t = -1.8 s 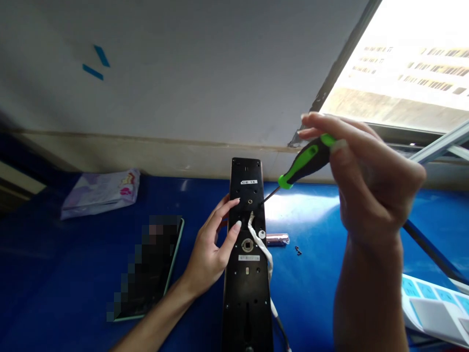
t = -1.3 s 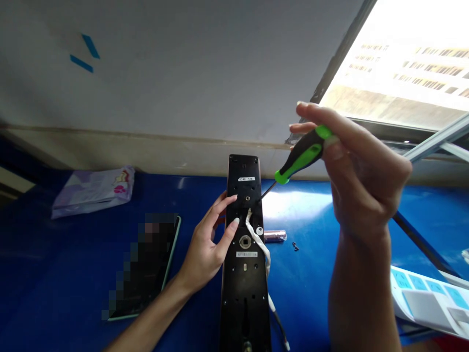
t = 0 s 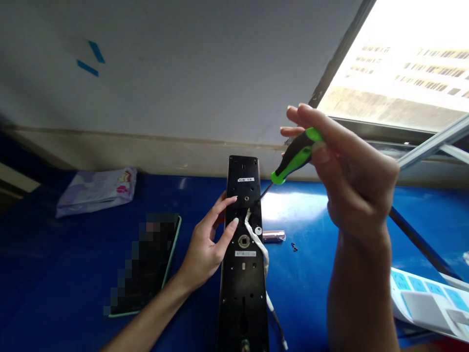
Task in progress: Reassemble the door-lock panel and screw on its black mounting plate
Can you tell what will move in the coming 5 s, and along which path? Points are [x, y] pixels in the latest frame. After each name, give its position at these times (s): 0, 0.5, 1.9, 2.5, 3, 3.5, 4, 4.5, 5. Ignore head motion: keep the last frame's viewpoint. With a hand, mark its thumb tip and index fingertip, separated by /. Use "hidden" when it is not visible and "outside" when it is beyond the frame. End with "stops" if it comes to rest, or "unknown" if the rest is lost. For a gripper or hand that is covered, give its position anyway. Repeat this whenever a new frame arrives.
green and black screwdriver: [287, 167] [286, 170] [307, 165] [334, 202] [335, 215] stops
left hand: [236, 221]/[235, 200] [236, 221]/[235, 200] [236, 213]/[234, 194] [288, 222]/[300, 214] [291, 249]/[292, 252] [290, 248]/[287, 250] [288, 246]/[284, 252] [285, 241]/[286, 249] [284, 240]/[286, 248]
right hand: [305, 157]/[306, 112] [290, 172]/[289, 128] [305, 169]/[309, 135] [324, 197]/[328, 185] [326, 209]/[334, 203] [324, 206]/[331, 199] stops

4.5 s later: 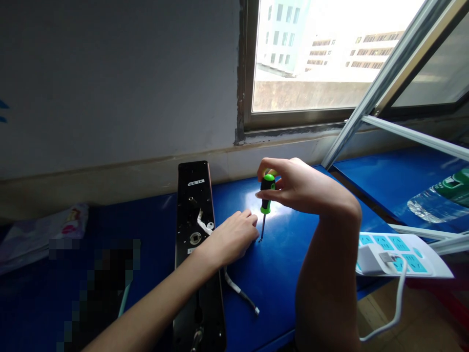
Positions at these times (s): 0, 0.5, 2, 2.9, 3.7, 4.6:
green and black screwdriver: [266, 200] [268, 200] [255, 170] [199, 186] [192, 188] [178, 200]
small black screw: hidden hidden [218, 217] [174, 236] hidden hidden
left hand: [248, 238]/[250, 245] [247, 237]/[249, 244] [221, 220]/[225, 223] [195, 237]/[189, 244] [199, 239]/[195, 234] [214, 245]/[210, 220]
right hand: [258, 195]/[263, 187] [260, 196]/[264, 187] [251, 160]/[267, 143] [198, 178]/[212, 152] [184, 178]/[198, 151] [171, 205]/[161, 189]

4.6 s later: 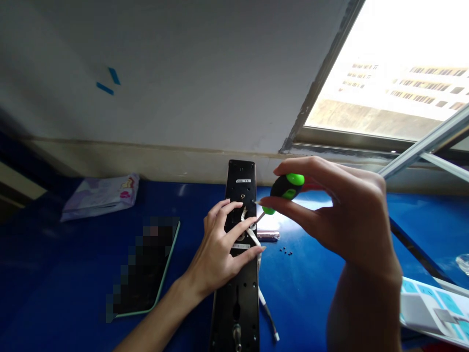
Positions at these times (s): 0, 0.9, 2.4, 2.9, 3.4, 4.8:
green and black screwdriver: [277, 197] [278, 208] [281, 208] [283, 207] [283, 209] [277, 207]
left hand: [256, 244]/[256, 219] [224, 272]/[222, 236] [221, 278]/[215, 243] [222, 276]/[214, 240] [223, 274]/[211, 236] [224, 273]/[196, 221]
right hand: [264, 200]/[265, 183] [285, 201]/[278, 175] [279, 199]/[277, 175] [297, 203]/[296, 167] [288, 205]/[287, 173] [281, 208]/[272, 177]

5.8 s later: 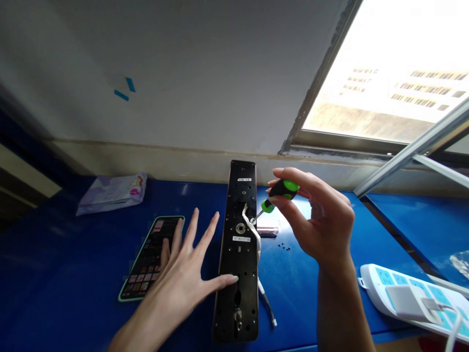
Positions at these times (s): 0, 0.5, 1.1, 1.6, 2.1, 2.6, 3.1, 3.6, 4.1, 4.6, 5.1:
green and black screwdriver: [275, 198] [276, 200] [271, 200] [323, 200] [339, 225] [343, 232] [337, 233] [335, 230] [337, 232] [364, 230] [349, 236]
small black screw: hidden hidden hidden hidden hidden hidden hidden hidden hidden [302, 243] [287, 259]
left hand: [231, 268]/[213, 215] [244, 251]/[230, 196] [242, 251]/[231, 198] [246, 238]/[239, 196] [286, 239]/[290, 244] [282, 240]/[281, 249] [283, 233]/[278, 241] [280, 239]/[280, 247] [288, 248]/[287, 252] [295, 244]/[292, 244] [280, 254]/[282, 257]
right hand: [271, 197]/[270, 173] [271, 205]/[273, 181] [272, 208]/[265, 184] [322, 199]/[347, 172] [337, 218]/[342, 205] [340, 226]/[348, 213] [334, 227]/[342, 213] [332, 225]/[339, 212] [334, 226]/[342, 214] [360, 224]/[385, 206] [330, 234]/[378, 192]

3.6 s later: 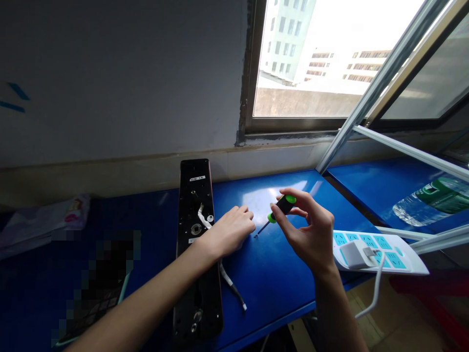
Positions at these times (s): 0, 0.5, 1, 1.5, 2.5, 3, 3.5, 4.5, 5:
green and black screwdriver: [277, 212] [280, 213] [288, 207] [236, 221] [128, 216] [127, 223] [124, 223] [134, 217] [133, 216]
small black screw: hidden hidden [252, 232] [218, 254] hidden hidden hidden hidden hidden
left hand: [245, 232]/[246, 239] [253, 238]/[252, 242] [257, 233]/[255, 234] [231, 248]/[233, 251] [186, 248]/[187, 231] [185, 248]/[187, 231] [186, 249]/[182, 223] stops
right hand: [275, 208]/[279, 194] [278, 208]/[283, 195] [286, 202]/[300, 181] [237, 221]/[235, 172] [126, 223]/[93, 208] [122, 233]/[91, 219] [147, 220]/[95, 197] [151, 203]/[113, 179] [165, 200]/[108, 175]

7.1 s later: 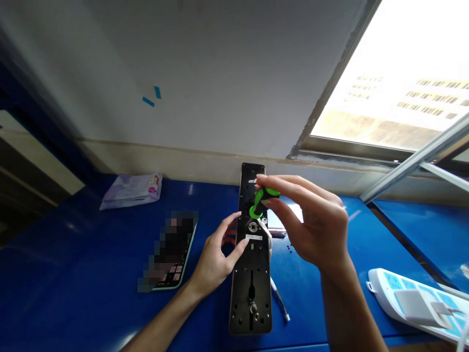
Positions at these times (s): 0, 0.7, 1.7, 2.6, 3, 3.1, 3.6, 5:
green and black screwdriver: [260, 204] [264, 199] [263, 201] [257, 202] [260, 206] [261, 208] [303, 209] [341, 235]
left hand: [246, 238]/[241, 214] [244, 232]/[231, 208] [251, 237]/[250, 224] [252, 236]/[251, 222] [252, 237]/[251, 222] [253, 237]/[251, 222] [242, 227]/[237, 208] [287, 242]/[288, 250]
right hand: [265, 202]/[253, 178] [270, 202]/[258, 168] [259, 205]/[259, 179] [256, 212]/[244, 188] [259, 212]/[248, 191] [260, 213]/[249, 191] [294, 213]/[321, 184] [332, 233]/[353, 219]

